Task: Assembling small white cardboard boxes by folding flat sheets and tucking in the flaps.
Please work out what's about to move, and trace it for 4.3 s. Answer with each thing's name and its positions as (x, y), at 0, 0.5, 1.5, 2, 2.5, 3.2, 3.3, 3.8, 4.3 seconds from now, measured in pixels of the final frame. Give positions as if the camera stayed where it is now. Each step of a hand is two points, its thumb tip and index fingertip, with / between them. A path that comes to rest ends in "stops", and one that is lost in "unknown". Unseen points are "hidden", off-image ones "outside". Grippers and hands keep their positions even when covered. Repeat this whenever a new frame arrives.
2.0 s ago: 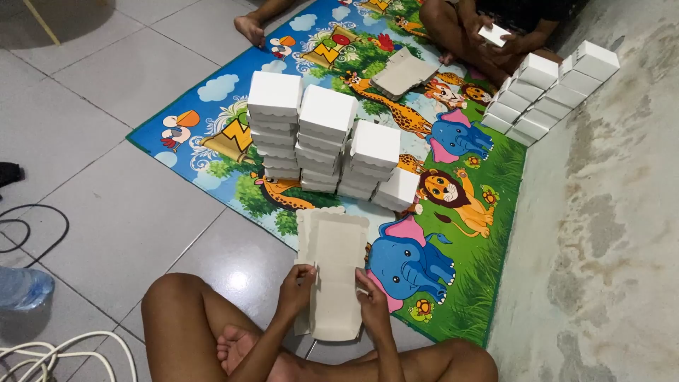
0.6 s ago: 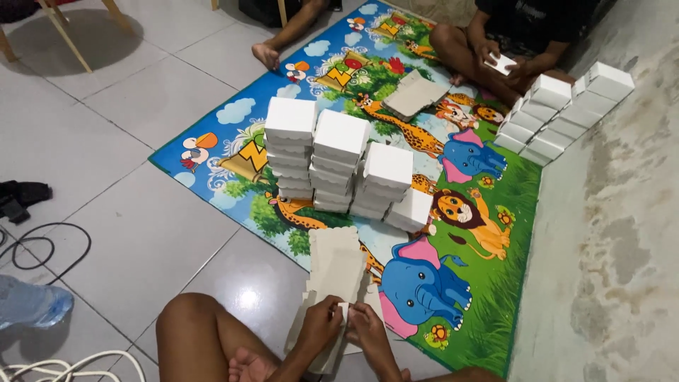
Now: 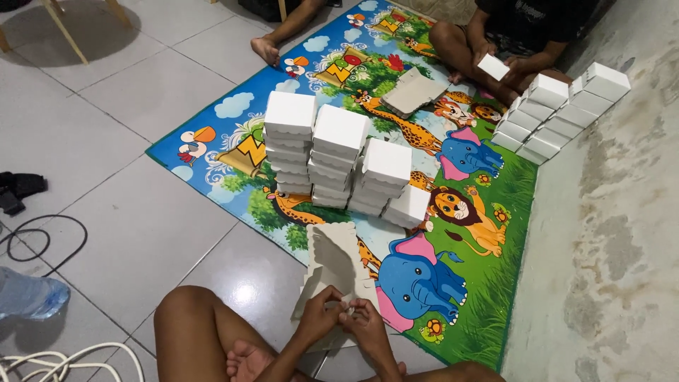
white cardboard box blank: (328, 284) (334, 282) (331, 299) (338, 295) (349, 298) (362, 292) (362, 291) (343, 309) (345, 309)
left hand: (343, 303)/(341, 304) (340, 299)/(345, 292) (349, 307)/(345, 304) (348, 313)/(349, 314) (324, 286)/(322, 279) (319, 303)/(343, 285) (324, 302)/(341, 288) (327, 287)/(332, 286) (332, 307)/(317, 292)
right hand: (342, 313)/(348, 306) (345, 306)/(349, 312) (357, 308)/(348, 315) (355, 304)/(346, 321) (358, 307)/(352, 318) (383, 295)/(378, 305) (378, 295)/(372, 301) (351, 312)/(358, 300) (355, 313)/(351, 307)

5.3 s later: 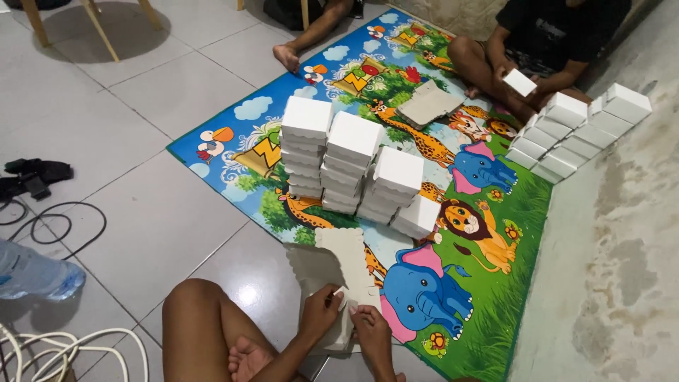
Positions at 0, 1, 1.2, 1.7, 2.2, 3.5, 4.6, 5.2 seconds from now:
white cardboard box blank: (325, 295) (330, 313) (332, 314) (333, 315) (327, 306) (328, 304) (345, 311) (339, 305)
left hand: (340, 293)/(342, 295) (350, 318)/(354, 315) (353, 310)/(357, 310) (348, 312)/(351, 309) (345, 307)/(347, 308) (345, 289)/(348, 297) (377, 308)/(371, 309) (367, 300)/(360, 304)
right hand: (352, 308)/(352, 312) (364, 314)/(360, 322) (368, 313)/(365, 324) (355, 311)/(353, 319) (356, 315)/(350, 315) (362, 303)/(349, 310) (377, 306)/(373, 293) (367, 309)/(369, 296)

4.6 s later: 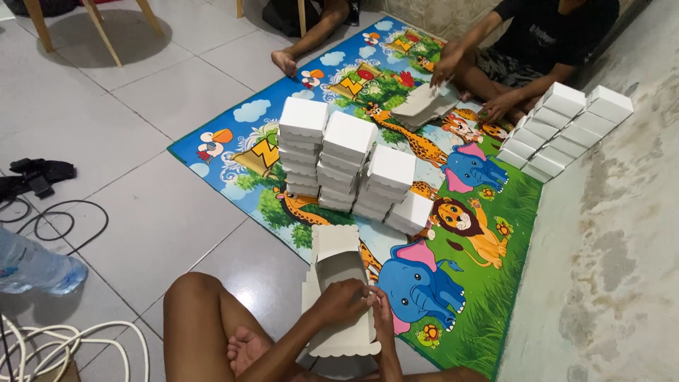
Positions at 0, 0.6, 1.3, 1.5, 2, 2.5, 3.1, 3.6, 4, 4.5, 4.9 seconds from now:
white cardboard box blank: (343, 302) (337, 296) (338, 299) (341, 300) (340, 296) (331, 296) (336, 300) (337, 299) (335, 299) stops
left hand: (373, 297)/(367, 298) (364, 290)/(357, 294) (368, 294)/(364, 298) (368, 299)/(364, 297) (369, 295)/(373, 290) (350, 292)/(354, 289) (360, 294)/(365, 281) (363, 293)/(363, 277) (356, 295)/(362, 287) (352, 297)/(351, 294) (356, 301)/(353, 300)
right hand: (374, 298)/(370, 286) (364, 298)/(366, 287) (373, 293)/(373, 286) (377, 291)/(367, 287) (374, 292)/(375, 282) (368, 297)/(363, 297) (370, 298)/(366, 301) (368, 298)/(365, 299) (362, 301)/(362, 300) (358, 303)/(356, 302) (355, 304)/(356, 305)

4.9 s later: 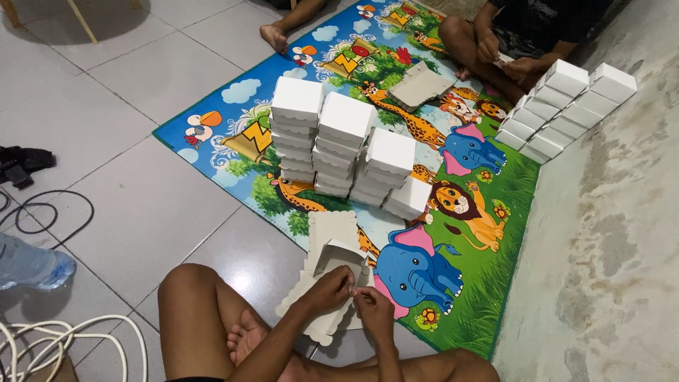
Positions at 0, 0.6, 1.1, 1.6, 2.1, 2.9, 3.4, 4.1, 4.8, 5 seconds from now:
white cardboard box blank: (328, 289) (325, 289) (327, 291) (336, 287) (331, 276) (335, 291) (343, 282) (339, 289) (340, 301) (337, 297)
left hand: (353, 288)/(350, 287) (347, 293)/(351, 291) (346, 292)/(354, 290) (361, 293)/(365, 290) (327, 254)/(328, 264) (311, 267)/(318, 269) (319, 241)/(322, 235) (319, 251)/(325, 240) (314, 260)/(325, 259) (312, 257)/(325, 249)
right hand: (353, 291)/(353, 292) (349, 293)/(352, 295) (349, 293)/(360, 276) (372, 284)/(368, 269) (325, 315)/(356, 272) (366, 286)/(359, 278) (367, 285)/(371, 308) (363, 275)/(374, 265) (377, 276)/(375, 272) (376, 275)/(377, 261)

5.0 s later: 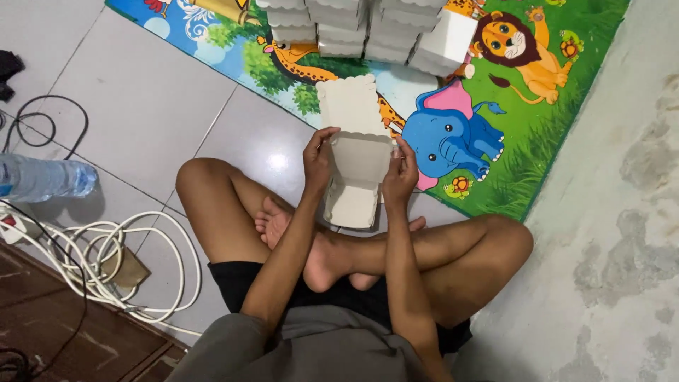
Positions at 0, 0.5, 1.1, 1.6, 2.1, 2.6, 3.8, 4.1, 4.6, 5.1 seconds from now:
white cardboard box blank: (356, 180) (357, 186) (349, 186) (343, 174) (335, 170) (337, 165) (340, 162) (344, 163) stops
left hand: (324, 141)/(337, 129) (339, 136)/(347, 134) (328, 142)/(329, 126) (382, 171)/(378, 164) (362, 156)/(361, 155) (369, 158)/(370, 155) (373, 160)/(378, 153) (372, 162)/(378, 157) (369, 160)/(376, 155) (374, 172)/(381, 156)
right hand: (400, 152)/(400, 136) (400, 157)/(390, 149) (390, 163)/(377, 151) (398, 162)/(389, 150) (378, 161)/(382, 149) (381, 160)/(380, 160) (384, 160)/(383, 159) (382, 161)/(381, 160) (379, 159)/(383, 154) (381, 157)/(394, 149)

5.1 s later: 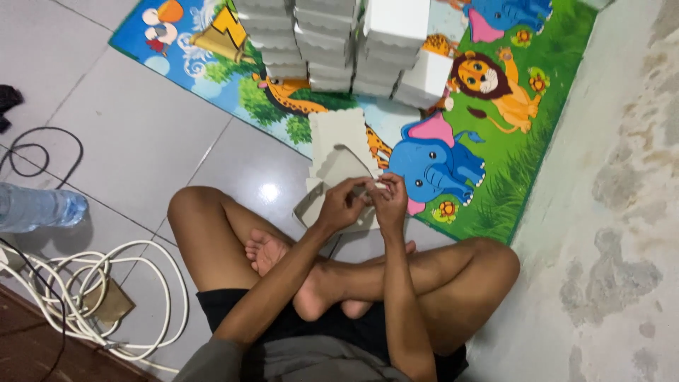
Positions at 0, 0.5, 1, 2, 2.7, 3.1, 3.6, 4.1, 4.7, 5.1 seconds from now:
white cardboard box blank: (335, 191) (328, 194) (330, 195) (325, 193) (340, 164) (316, 176) (322, 166) (328, 172) stops
left hand: (364, 195)/(371, 180) (352, 181)/(365, 183) (361, 188)/(358, 189) (361, 200)/(365, 194) (351, 190)/(361, 191) (358, 187)/(354, 188) (353, 190)/(350, 192) (355, 185)/(348, 200) (355, 188)/(354, 193) (354, 186)/(352, 192)
right hand: (371, 182)/(383, 175) (362, 190)/(366, 175) (367, 186)/(362, 177) (368, 181)/(363, 176) (370, 179)/(371, 171) (329, 214)/(339, 183) (357, 190)/(357, 188) (362, 192)/(355, 197) stops

